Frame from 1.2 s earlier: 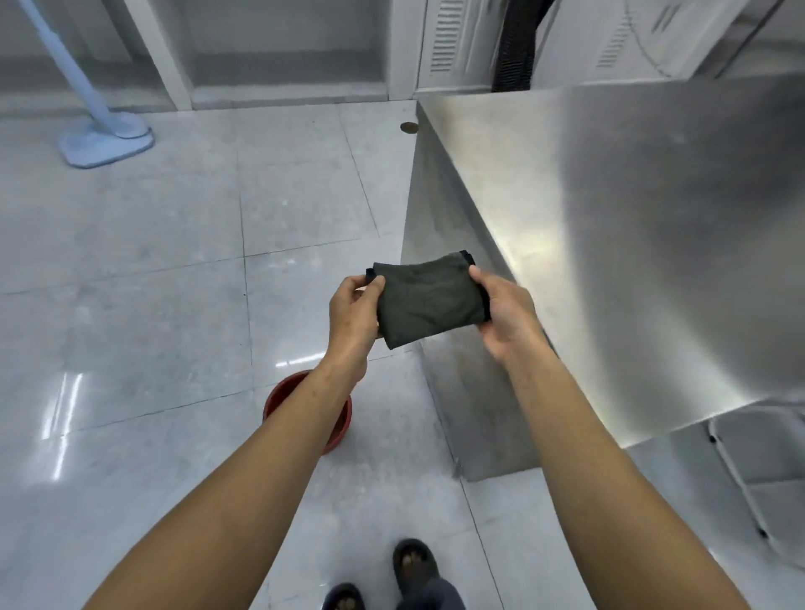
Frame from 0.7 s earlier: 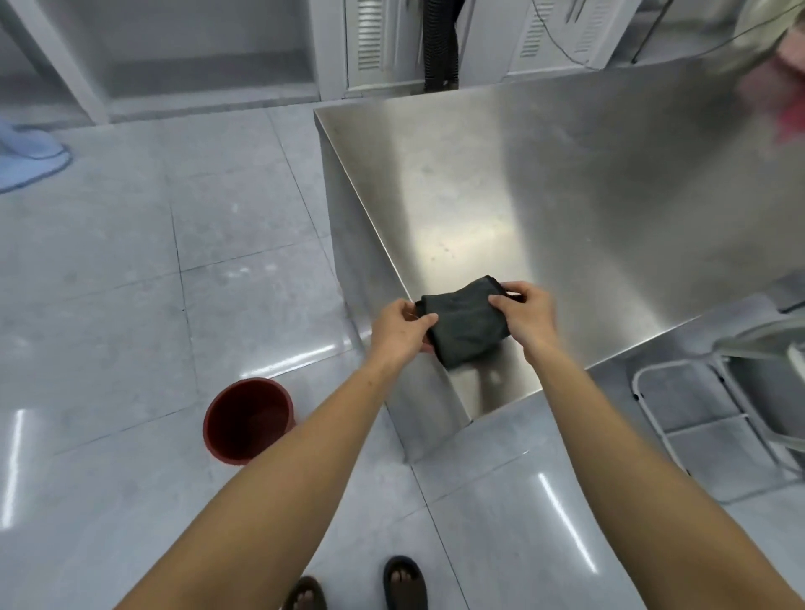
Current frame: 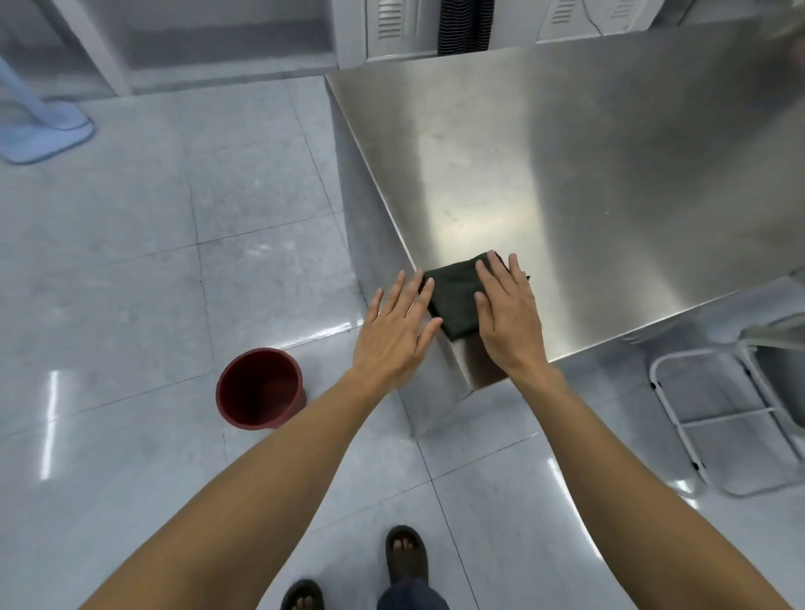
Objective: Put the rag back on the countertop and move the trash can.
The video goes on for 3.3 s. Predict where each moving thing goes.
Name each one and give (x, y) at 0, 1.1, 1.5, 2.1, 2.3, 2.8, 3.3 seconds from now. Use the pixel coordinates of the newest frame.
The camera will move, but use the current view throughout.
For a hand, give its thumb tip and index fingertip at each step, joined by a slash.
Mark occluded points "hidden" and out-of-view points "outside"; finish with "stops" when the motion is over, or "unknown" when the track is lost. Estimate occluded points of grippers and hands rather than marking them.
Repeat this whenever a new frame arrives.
red plastic trash can: (260, 390) (254, 404) (263, 405) (346, 462) (378, 489) (457, 500) (472, 479)
left hand: (436, 318)/(426, 279) (230, 422)/(212, 402) (240, 421)/(225, 401) (318, 467)/(315, 437) (351, 490)/(351, 457) (432, 495)/(435, 462) (449, 474)/(452, 443)
right hand: (481, 289)/(481, 262) (280, 409)/(291, 379) (288, 411)/(303, 386) (364, 486)/(390, 467) (394, 521)/(423, 505) (472, 536)/(501, 526) (488, 510)/(515, 502)

